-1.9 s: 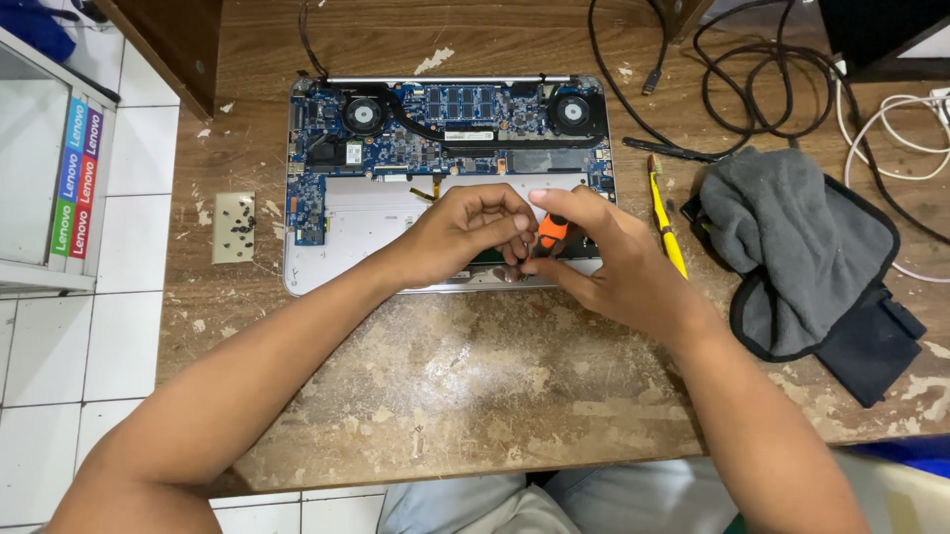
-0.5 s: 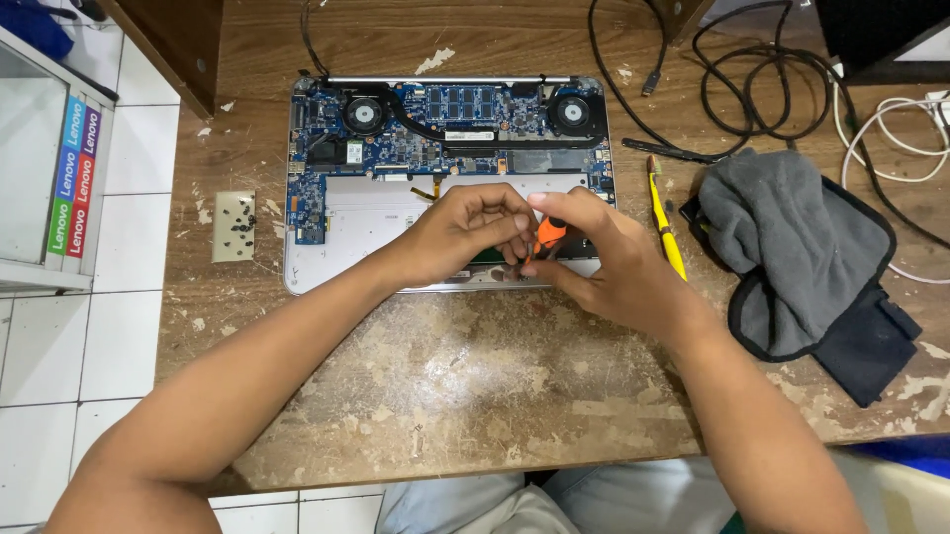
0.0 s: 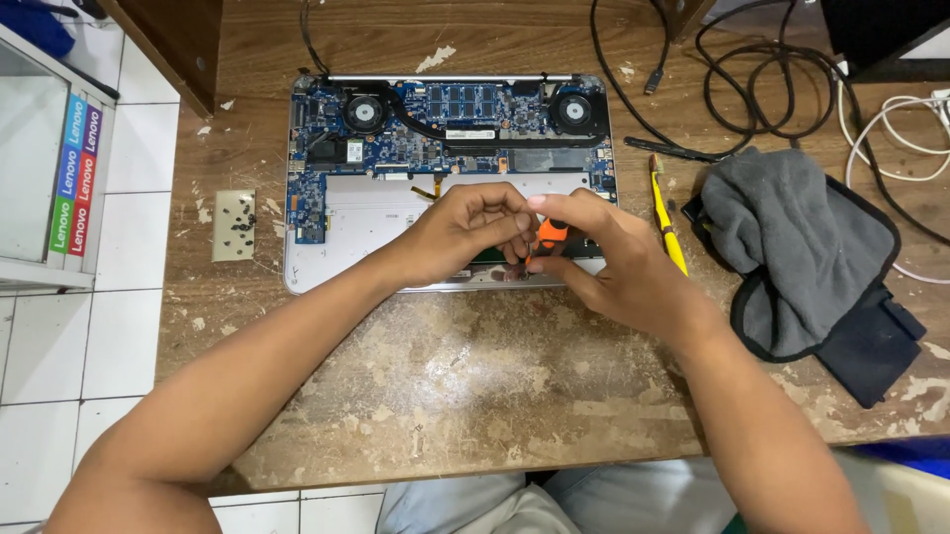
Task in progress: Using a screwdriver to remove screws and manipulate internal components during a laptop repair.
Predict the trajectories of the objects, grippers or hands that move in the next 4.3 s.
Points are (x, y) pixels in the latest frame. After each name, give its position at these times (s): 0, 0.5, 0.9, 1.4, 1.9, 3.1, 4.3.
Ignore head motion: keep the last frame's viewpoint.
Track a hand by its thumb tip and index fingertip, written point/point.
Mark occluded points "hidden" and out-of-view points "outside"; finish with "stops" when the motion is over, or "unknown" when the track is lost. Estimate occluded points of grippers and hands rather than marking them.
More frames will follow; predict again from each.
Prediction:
left hand: (527, 218)/(537, 230) (528, 216)/(537, 229) (528, 217)/(537, 228) (529, 217)/(539, 229) (530, 218)/(540, 230) (535, 276)/(555, 194) (534, 278)/(557, 206)

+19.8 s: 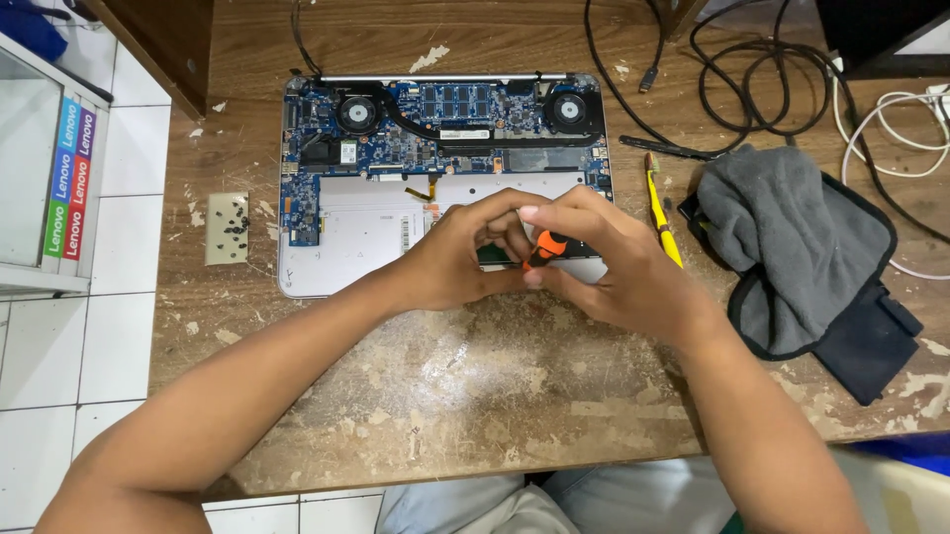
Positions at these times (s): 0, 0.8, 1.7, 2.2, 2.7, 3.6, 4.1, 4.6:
orange and black screwdriver: (543, 251) (543, 257) (544, 258) (543, 257) (544, 250) (541, 253) (546, 238) (569, 213)
left hand: (538, 281)/(561, 206) (516, 282)/(565, 216) (504, 272)/(559, 218) (507, 272)/(558, 224) (510, 273)/(548, 228) (508, 273)/(553, 219) (502, 270)/(554, 201) (503, 272)/(553, 202)
right hand: (535, 274)/(526, 214) (541, 273)/(520, 222) (542, 271)/(520, 226) (539, 274)/(516, 223) (532, 274)/(521, 202) (529, 280)/(516, 211) (539, 256)/(546, 172) (557, 227)/(597, 139)

